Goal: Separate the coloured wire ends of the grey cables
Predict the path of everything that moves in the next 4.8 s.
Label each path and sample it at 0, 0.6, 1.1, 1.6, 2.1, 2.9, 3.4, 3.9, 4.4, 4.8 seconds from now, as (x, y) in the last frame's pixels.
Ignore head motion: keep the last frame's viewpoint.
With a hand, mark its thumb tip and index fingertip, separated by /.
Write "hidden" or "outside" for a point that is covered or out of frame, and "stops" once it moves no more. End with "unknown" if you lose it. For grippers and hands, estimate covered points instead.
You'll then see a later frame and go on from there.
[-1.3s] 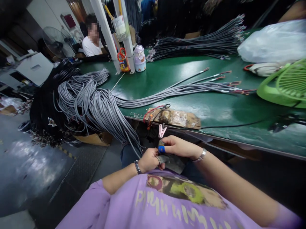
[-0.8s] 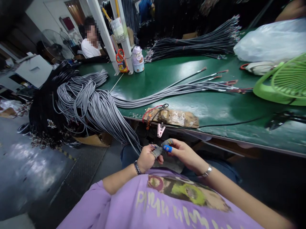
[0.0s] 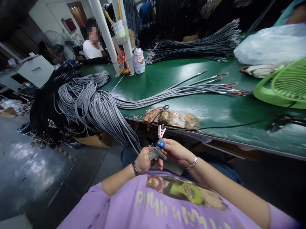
single grey cable: (154, 149) (153, 149) (154, 150) (154, 150) (149, 146) (152, 143) (152, 144) (153, 144) (149, 146) hidden
left hand: (162, 151)/(164, 160) (163, 151)/(161, 157) (162, 153)/(160, 157) (165, 153)/(162, 162) (157, 144)/(160, 150) (161, 142)/(163, 151) (160, 144)/(161, 150) (161, 142)/(162, 150) (156, 145)/(158, 151) (159, 155)/(157, 149)
right hand: (159, 143)/(163, 150) (162, 141)/(161, 146) (158, 148)/(160, 151) (159, 149)/(161, 152) (166, 132)/(164, 138) (165, 123)/(159, 131) (164, 126)/(160, 132) (164, 125)/(160, 130) (170, 133)/(167, 135) (179, 146)/(174, 139)

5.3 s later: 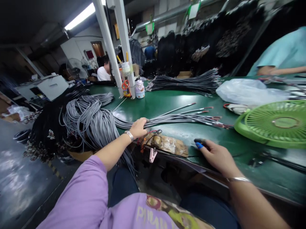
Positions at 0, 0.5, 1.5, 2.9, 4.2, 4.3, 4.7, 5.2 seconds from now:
bunch of grey cables with coloured wire ends: (182, 118) (184, 117) (182, 122) (166, 147) (153, 177) (161, 173) (146, 163) (129, 158)
left hand: (150, 129)/(150, 122) (153, 127)/(152, 121) (152, 127)/(153, 121) (131, 147)/(132, 143) (140, 208)/(155, 169) (142, 213)/(155, 170) (146, 195)/(149, 184) (140, 181)/(138, 167)

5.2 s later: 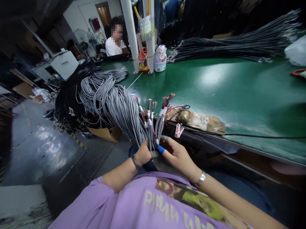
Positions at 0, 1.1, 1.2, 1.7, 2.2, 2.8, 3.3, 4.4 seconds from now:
bunch of grey cables with coloured wire ends: (153, 132) (137, 125) (161, 124) (223, 168) (218, 171) (149, 143) (144, 134) (150, 154)
left hand: (164, 155)/(160, 142) (149, 140)/(153, 138) (170, 144)/(170, 139) (214, 180)/(222, 158) (137, 131)/(142, 133) (148, 126)/(146, 128) (147, 129)/(146, 131) (156, 146)/(154, 148)
right hand: (159, 147)/(157, 141) (186, 159)/(180, 158) (186, 159)/(180, 159) (189, 168)/(184, 160) (202, 164)/(194, 164) (173, 155)/(173, 154) (144, 142)/(145, 136) (218, 145)/(211, 134)

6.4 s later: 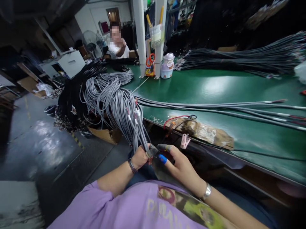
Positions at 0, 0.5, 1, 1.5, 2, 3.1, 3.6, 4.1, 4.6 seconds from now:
bunch of grey cables with coloured wire ends: (142, 139) (148, 142) (147, 141) (132, 142) (164, 153) (165, 148) (167, 148) (161, 146) (165, 148)
left hand: (159, 149)/(154, 154) (163, 159)/(162, 156) (163, 155)/(164, 150) (145, 156)/(150, 157) (182, 165)/(183, 169) (179, 160)/(174, 163) (177, 159)/(173, 165) (173, 156)/(169, 160) (176, 159)/(170, 162)
right hand: (161, 156)/(158, 148) (159, 153)/(159, 155) (171, 164)/(168, 165) (197, 163)/(195, 165) (178, 164)/(177, 165) (174, 155)/(178, 158) (176, 155)/(179, 158) (178, 158)/(177, 161) (177, 156)/(177, 162)

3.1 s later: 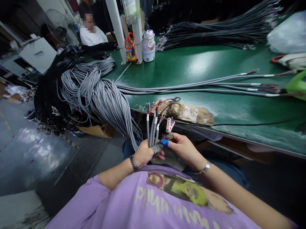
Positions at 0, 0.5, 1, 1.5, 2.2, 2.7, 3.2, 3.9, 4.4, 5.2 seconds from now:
bunch of grey cables with coloured wire ends: (153, 135) (154, 135) (148, 134) (152, 136) (149, 135) (154, 135) (154, 135) (160, 137) (157, 133) (160, 125)
left hand: (165, 144)/(162, 148) (164, 144)/(161, 150) (160, 142)/(158, 146) (163, 144)/(158, 148) (161, 143)/(157, 147) (165, 145)/(159, 148) (164, 145)/(159, 148) (168, 151)/(163, 151) (167, 147)/(161, 151) (169, 139)/(166, 139)
right hand: (161, 140)/(165, 142) (162, 141)/(166, 143) (164, 143)/(164, 146) (163, 141)/(165, 146) (162, 143)/(165, 146) (164, 144)/(165, 146) (165, 143)/(168, 146) (163, 148)/(163, 141) (178, 127)/(174, 133) (175, 116)/(167, 125)

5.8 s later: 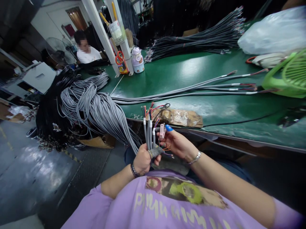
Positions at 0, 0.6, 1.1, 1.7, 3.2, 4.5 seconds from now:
bunch of grey cables with coloured wire ends: (150, 136) (149, 135) (149, 134) (150, 139) (148, 134) (156, 141)
left hand: (163, 147)/(159, 150) (162, 143)/(159, 145) (162, 142)/(160, 144) (162, 148)/(159, 151) (162, 142)/(159, 145) (168, 153)/(164, 158)
right hand: (164, 125)/(159, 130) (166, 124)/(159, 134) (165, 122)/(159, 129) (160, 144)/(160, 147) (165, 125)/(159, 133) (158, 148)/(164, 149)

